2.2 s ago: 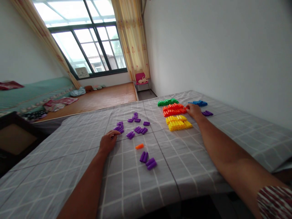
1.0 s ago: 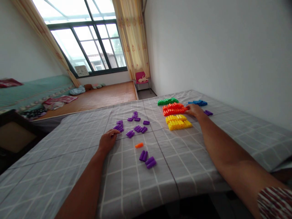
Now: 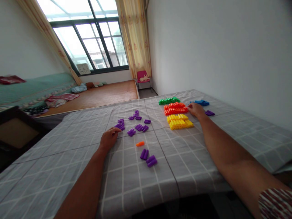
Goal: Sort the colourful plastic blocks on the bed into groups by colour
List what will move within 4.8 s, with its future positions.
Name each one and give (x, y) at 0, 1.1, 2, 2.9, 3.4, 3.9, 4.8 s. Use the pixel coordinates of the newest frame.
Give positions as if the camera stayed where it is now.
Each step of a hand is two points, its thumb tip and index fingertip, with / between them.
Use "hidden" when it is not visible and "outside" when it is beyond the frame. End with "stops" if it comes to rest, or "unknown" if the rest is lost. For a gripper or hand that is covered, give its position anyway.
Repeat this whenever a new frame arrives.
orange plastic block: (141, 144) (141, 144) (182, 104) hidden hidden hidden hidden
purple plastic block: (120, 125) (120, 125) (120, 125) (120, 125) (131, 131) (137, 121) (191, 104)
left hand: (117, 133)/(121, 131) (117, 133)/(122, 132) (117, 133)/(122, 132) (118, 132)/(117, 126) (115, 129)/(118, 126) (118, 131)/(121, 129) (119, 131)/(121, 129)
right hand: (188, 109)/(188, 108) (147, 134)/(144, 133) (178, 104)/(179, 102) (130, 127)/(129, 127) (124, 130)/(130, 126) (134, 128)/(136, 122) (186, 106)/(185, 104)

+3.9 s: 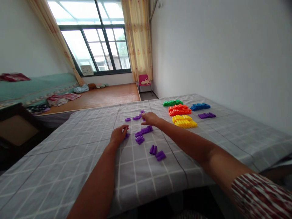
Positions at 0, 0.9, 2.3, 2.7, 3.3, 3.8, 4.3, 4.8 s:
purple plastic block: (144, 119) (194, 105) (200, 116) hidden hidden hidden hidden hidden
purple plastic block: (144, 131) (144, 131) (144, 131) (144, 131) (152, 127) (206, 109) (204, 114) hidden
right hand: (142, 126)/(142, 121) (189, 107)/(188, 105) (205, 106)/(202, 102) (156, 130)/(151, 128) (151, 132)/(149, 126) (206, 112)/(202, 107) (208, 116)/(202, 110) (151, 122)/(146, 120)

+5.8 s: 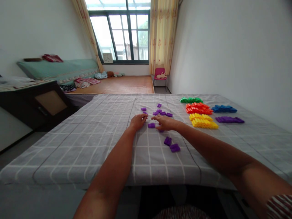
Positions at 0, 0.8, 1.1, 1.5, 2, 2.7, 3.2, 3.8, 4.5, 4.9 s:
purple plastic block: (158, 128) (164, 126) (169, 120) (220, 112) (239, 126) (230, 122) (227, 124) (227, 124) (227, 124) hidden
purple plastic block: (169, 114) (169, 114) (169, 114) (169, 114) (169, 114) (169, 114) (168, 114) (173, 118) (182, 109) (235, 114)
purple plastic block: (163, 113) (163, 113) (163, 113) (163, 113) (163, 113) (163, 113) (163, 113) (163, 113) (166, 117) (196, 105)
left hand: (146, 118)/(148, 116) (147, 118)/(149, 117) (147, 118)/(148, 117) (147, 118)/(148, 117) (147, 118)/(147, 117) (148, 118)/(148, 117) (146, 118)/(148, 116) (150, 119)/(153, 118) (167, 119)/(167, 116) (195, 107)/(196, 105)
right hand: (156, 129)/(150, 121) (167, 123)/(159, 124) (171, 123)/(167, 123) (221, 113)/(222, 112) (250, 118)/(248, 118) (223, 122)/(229, 122) (169, 115)/(167, 112) (169, 113)/(166, 114) (185, 112)/(182, 107) (235, 118)/(232, 115)

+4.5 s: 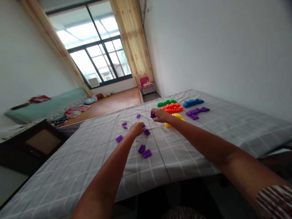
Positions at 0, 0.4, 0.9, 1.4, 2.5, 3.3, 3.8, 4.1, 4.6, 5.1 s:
purple plastic block: (147, 132) (147, 132) (147, 132) (147, 132) (147, 132) (151, 130) (206, 104) (207, 112) (205, 114) hidden
purple plastic block: (153, 116) (199, 106) (204, 115) (202, 116) hidden hidden hidden hidden hidden hidden
purple plastic block: (143, 127) (162, 110) (196, 107) (199, 108) hidden hidden hidden hidden hidden hidden
purple plastic block: hidden hidden (130, 137) (130, 137) (130, 137) (133, 136) (173, 114) (197, 112) (199, 114) hidden
left hand: (144, 129)/(145, 125) (160, 112)/(161, 110) (193, 110)/(196, 107) (194, 108)/(198, 107) (131, 131)/(134, 130) (134, 138)/(136, 133) (174, 117)/(176, 114) (197, 114)/(201, 111) (196, 115)/(203, 115) (167, 115)/(170, 114)
right hand: (155, 118)/(152, 114) (197, 111)/(197, 108) (205, 117)/(202, 115) (203, 115)/(204, 115) (192, 106)/(191, 105) (154, 134)/(150, 131) (202, 103)/(202, 103) (206, 112)/(208, 113) (207, 118)/(205, 115) (205, 113)/(206, 111)

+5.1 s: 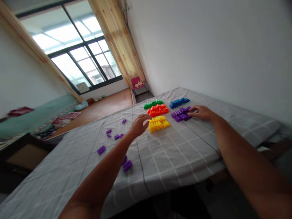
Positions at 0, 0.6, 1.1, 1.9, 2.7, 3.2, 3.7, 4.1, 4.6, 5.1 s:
purple plastic block: (127, 165) (127, 165) (127, 165) (127, 165) (127, 165) (127, 165) (127, 165) (127, 159) (129, 152) (129, 152)
purple plastic block: (125, 160) (125, 160) (125, 160) (125, 160) (125, 160) (125, 160) (125, 160) (127, 155) (137, 145) (138, 143)
purple plastic block: (101, 150) (109, 148) (114, 145) (114, 145) (114, 145) (114, 145) (114, 145) (113, 149) (115, 150) (117, 148)
purple plastic block: (122, 136) (122, 136) (123, 137) (192, 108) (195, 111) hidden hidden hidden hidden hidden
purple plastic block: (117, 137) (117, 137) (117, 138) (157, 116) (187, 114) hidden hidden hidden hidden hidden
left hand: (148, 122)/(152, 120) (113, 147)/(114, 143) (119, 141)/(120, 136) (158, 120)/(159, 116) (187, 119)/(187, 113) (153, 119)/(154, 114) (117, 146)/(119, 140) (114, 154)/(118, 145) (113, 156)/(118, 145) (115, 152)/(120, 146)
right hand: (188, 114)/(190, 112) (132, 136)/(129, 134) (123, 139)/(122, 136) (191, 108)/(192, 106) (195, 111)/(195, 111) (201, 105)/(199, 102) (132, 145)/(129, 144) (129, 163)/(121, 159) (134, 140)/(131, 141) (140, 147)/(135, 146)

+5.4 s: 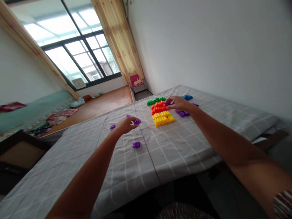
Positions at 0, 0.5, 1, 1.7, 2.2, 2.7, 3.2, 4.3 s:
purple plastic block: (136, 145) (136, 145) (136, 145) (136, 145) (140, 147) (179, 109) (202, 104) hidden
purple plastic block: (168, 104) (200, 106) hidden hidden hidden hidden hidden hidden
purple plastic block: (137, 122) (187, 106) (196, 105) hidden hidden hidden hidden hidden
left hand: (137, 126)/(137, 122) (188, 111)/(186, 106) (196, 109)/(192, 105) (106, 133)/(107, 131) (113, 128)/(112, 127) (118, 126)/(117, 125) unknown
right hand: (167, 108)/(166, 104) (198, 107)/(200, 107) (202, 105)/(200, 105) (151, 128)/(146, 124) (142, 152)/(135, 149) (177, 114)/(177, 111) (201, 106)/(198, 101) (214, 101)/(209, 98)

